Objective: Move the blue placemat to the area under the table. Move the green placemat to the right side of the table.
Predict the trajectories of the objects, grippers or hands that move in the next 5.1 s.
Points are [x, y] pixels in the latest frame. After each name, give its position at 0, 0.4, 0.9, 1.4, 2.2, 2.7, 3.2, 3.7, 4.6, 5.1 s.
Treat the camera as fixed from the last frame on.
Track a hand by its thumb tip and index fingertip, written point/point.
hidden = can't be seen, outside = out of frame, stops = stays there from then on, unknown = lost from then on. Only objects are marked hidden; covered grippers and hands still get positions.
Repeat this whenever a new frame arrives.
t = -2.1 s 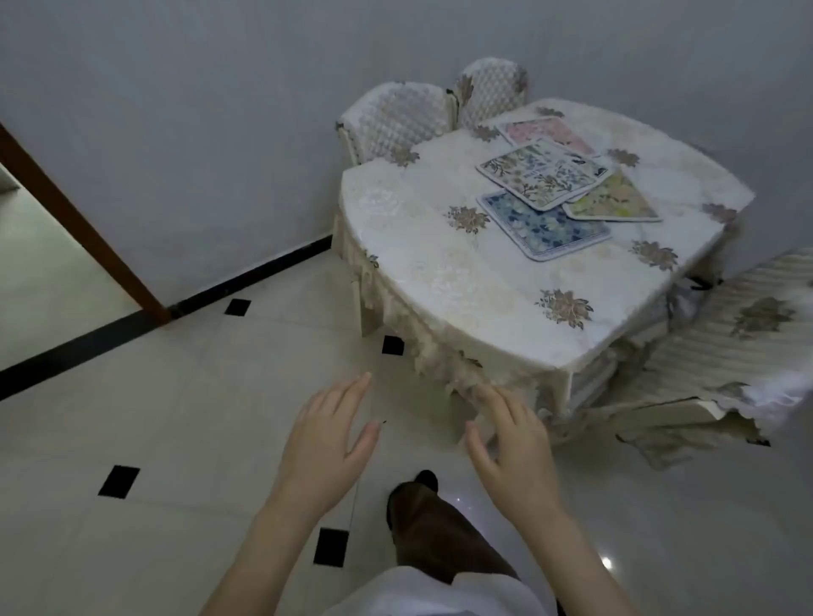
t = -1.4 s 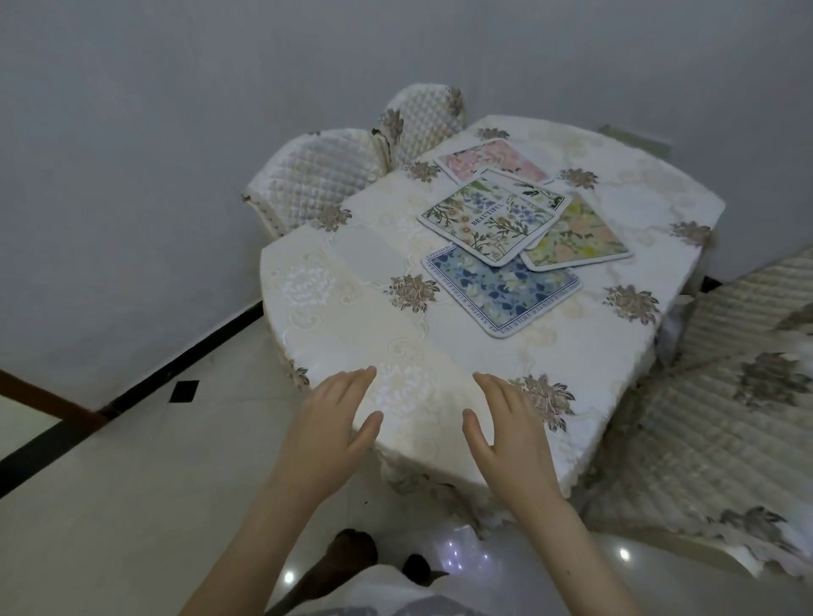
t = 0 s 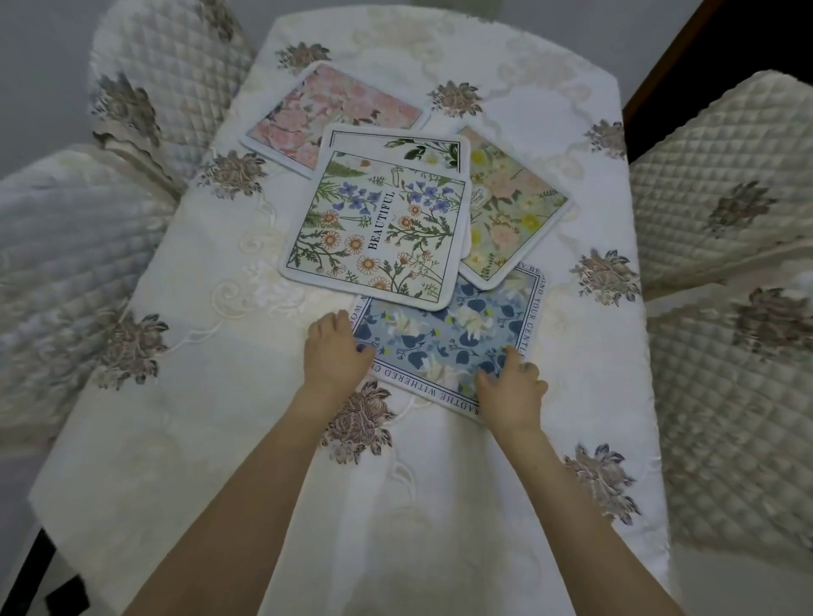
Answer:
blue floral placemat: [445, 328] [446, 333] [433, 360] [402, 434] [374, 511] [374, 516] [371, 522] [367, 511] stops
green wildflower BEAUTIFUL placemat: [379, 226] [379, 226] [379, 226] [379, 226] [379, 226] [379, 226] [379, 226] [379, 226] [382, 228] [376, 243]
left hand: [368, 345]/[342, 315] [360, 330]/[350, 327] [344, 381]/[336, 377] [308, 525]/[288, 525] outside outside/[256, 594] outside/[275, 589] [314, 458]/[305, 411] [323, 259]/[298, 221] [318, 278]/[296, 242]
right hand: [484, 371]/[508, 350] [501, 374]/[524, 374] [502, 423]/[517, 418] [490, 521]/[504, 512] outside outside/[444, 605] outside/[442, 590] [444, 460]/[457, 410] [406, 281]/[426, 257] [400, 306]/[419, 277]

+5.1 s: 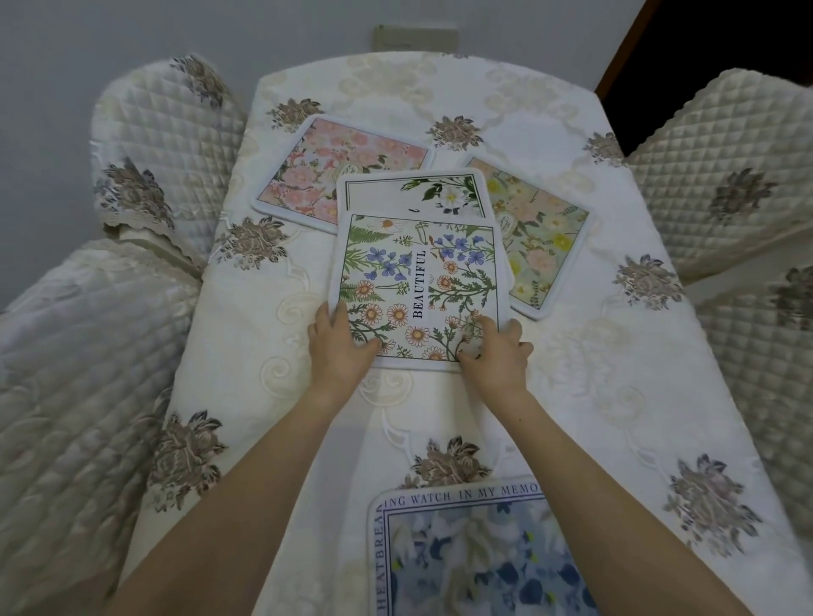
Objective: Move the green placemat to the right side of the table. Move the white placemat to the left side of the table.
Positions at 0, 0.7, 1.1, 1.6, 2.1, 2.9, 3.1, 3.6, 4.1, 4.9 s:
green wildflower BEAUTIFUL placemat: [419, 288] [432, 309] [495, 336] [616, 383] [663, 381] [643, 412] [640, 409] [634, 402] [626, 397] [641, 388]
left hand: [376, 338]/[343, 303] [355, 359]/[342, 322] [422, 392]/[412, 348] [554, 459]/[553, 411] [616, 454]/[611, 409] [634, 505]/[600, 463] [678, 509]/[640, 447] [698, 521]/[671, 450] [692, 515]/[663, 445] [682, 501]/[638, 455]
right hand: [467, 351]/[479, 317] [522, 365]/[525, 328] [609, 405]/[604, 356] [783, 496]/[760, 435] outside/[811, 431] [787, 494]/[778, 451] [740, 499]/[734, 439] [718, 521]/[695, 452] [721, 516]/[697, 448] [715, 475]/[692, 418]

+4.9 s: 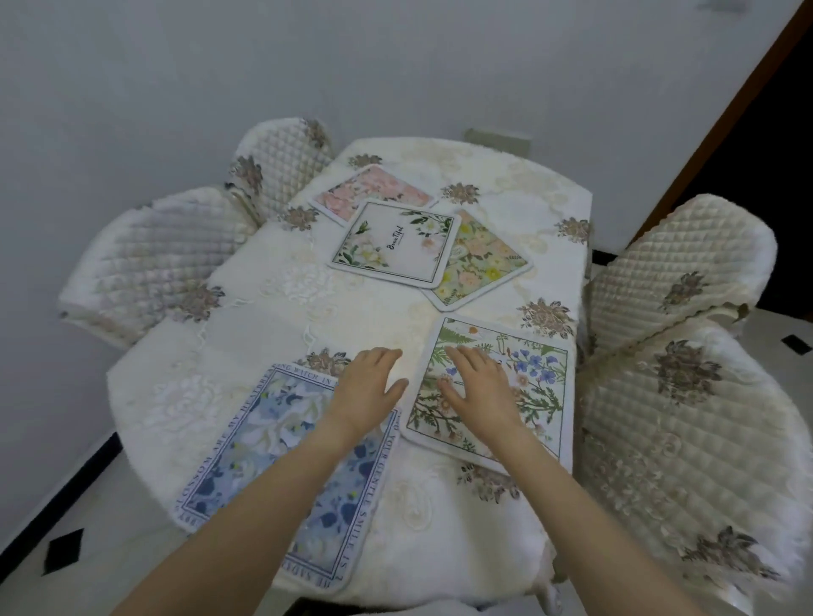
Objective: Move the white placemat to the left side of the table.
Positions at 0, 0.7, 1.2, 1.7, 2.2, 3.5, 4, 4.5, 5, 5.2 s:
white placemat with corner flowers: [395, 241] [395, 241] [395, 241] [392, 241] [390, 243] [266, 290] stops
left hand: [404, 377]/[398, 349] [258, 328]/[264, 305] [330, 263]/[333, 244] [357, 244]/[340, 226] [337, 247]/[336, 228] [187, 298]/[201, 279] [229, 327]/[251, 295] [223, 327]/[246, 298] [220, 286]/[236, 268] [210, 253]/[229, 236]
right hand: [440, 379]/[448, 347] [302, 341]/[322, 316] [365, 265]/[379, 247] [411, 250]/[434, 245] [425, 262]/[432, 249] [290, 316]/[301, 301] [257, 307]/[277, 287] [256, 309]/[275, 288] [256, 286]/[278, 274] [244, 266]/[271, 254]

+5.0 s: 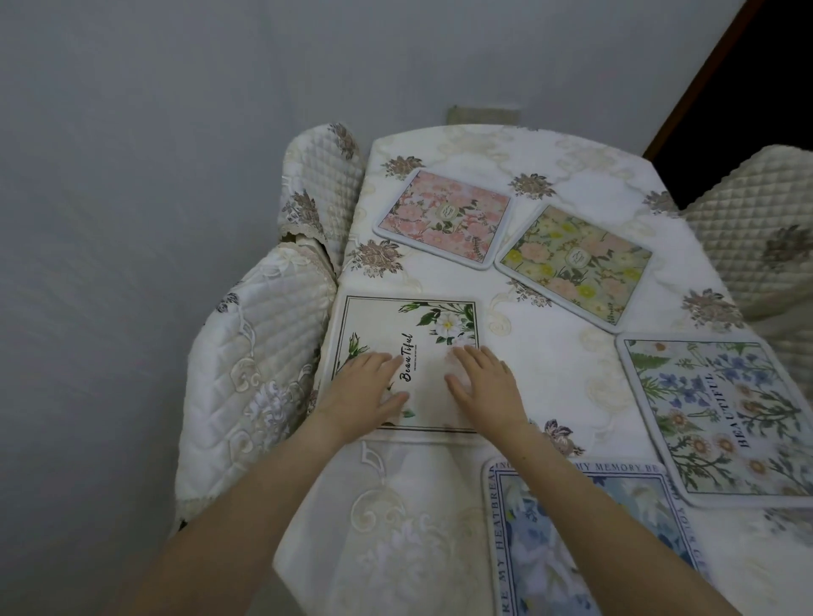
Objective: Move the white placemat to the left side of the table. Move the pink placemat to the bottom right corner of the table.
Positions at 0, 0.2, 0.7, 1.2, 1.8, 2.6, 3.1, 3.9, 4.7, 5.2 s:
left hand: [407, 389]/[400, 354] [429, 357]/[427, 322] [586, 508]/[575, 434] outside outside outside outside outside outside [775, 63]/[749, 67]
right hand: [449, 374]/[457, 347] [481, 363]/[492, 333] [763, 614]/[779, 547] outside unknown

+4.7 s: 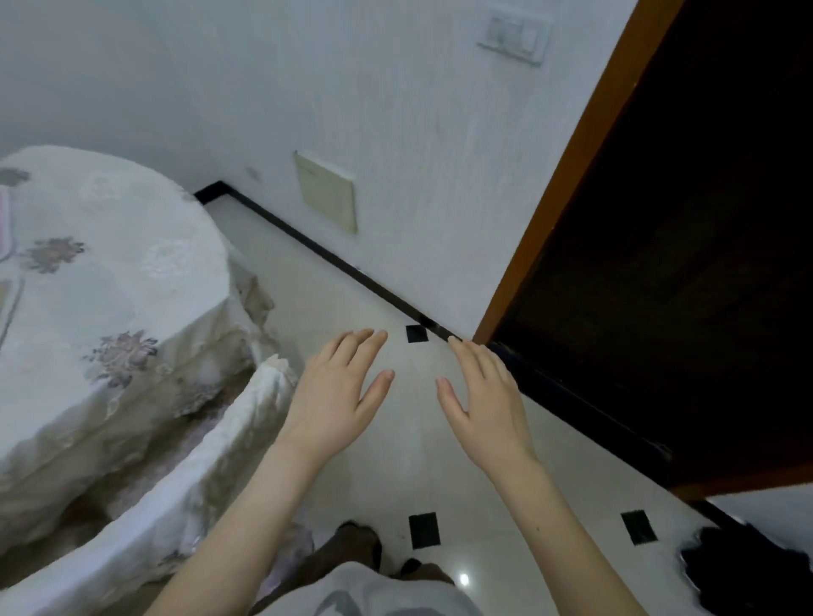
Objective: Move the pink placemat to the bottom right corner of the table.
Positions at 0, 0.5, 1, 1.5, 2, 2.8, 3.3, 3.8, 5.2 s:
pink floral placemat: [4, 222] [4, 222] [4, 222] [4, 222] [4, 222] [4, 222] outside outside outside
left hand: [388, 368]/[381, 334] [289, 236]/[278, 225] [251, 190]/[235, 192] [218, 138]/[199, 142] [123, 150]/[100, 163] outside outside outside outside
right hand: [442, 377]/[453, 337] [325, 230]/[328, 210] [270, 183]/[264, 176] [231, 122]/[217, 119] [130, 135]/[109, 134] outside outside outside outside

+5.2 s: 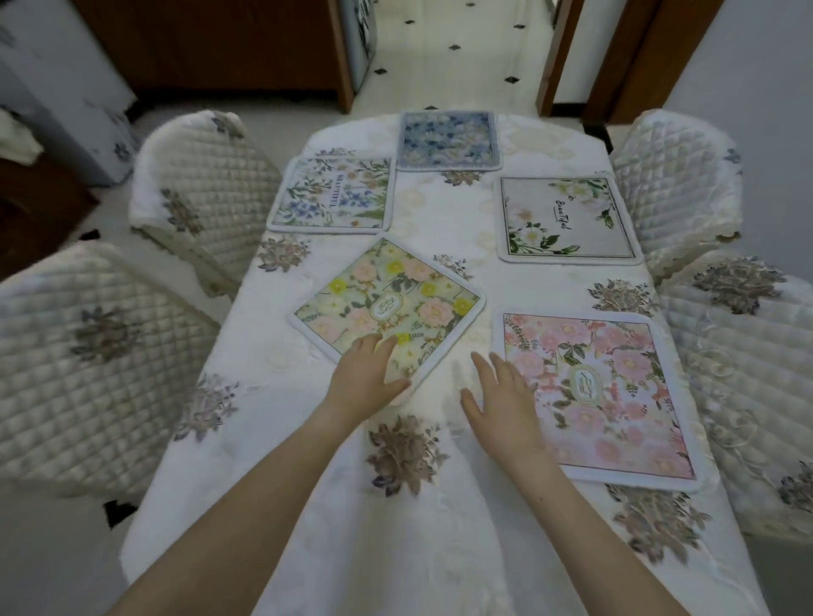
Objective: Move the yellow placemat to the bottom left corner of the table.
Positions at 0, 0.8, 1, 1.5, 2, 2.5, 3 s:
yellow floral placemat: [386, 309] [383, 310] [375, 313] [364, 320] [308, 358] [275, 382] [274, 383]
left hand: [408, 378]/[391, 334] [317, 325]/[305, 307] [310, 336]/[296, 320] [290, 357]/[284, 340] [236, 421]/[224, 403] [198, 454]/[185, 432] [213, 447]/[215, 411]
right hand: [467, 385]/[477, 350] [371, 359]/[404, 332] [362, 358]/[394, 335] [358, 371]/[401, 341] [312, 416]/[352, 375] [281, 446]/[322, 401] [278, 445]/[300, 393]

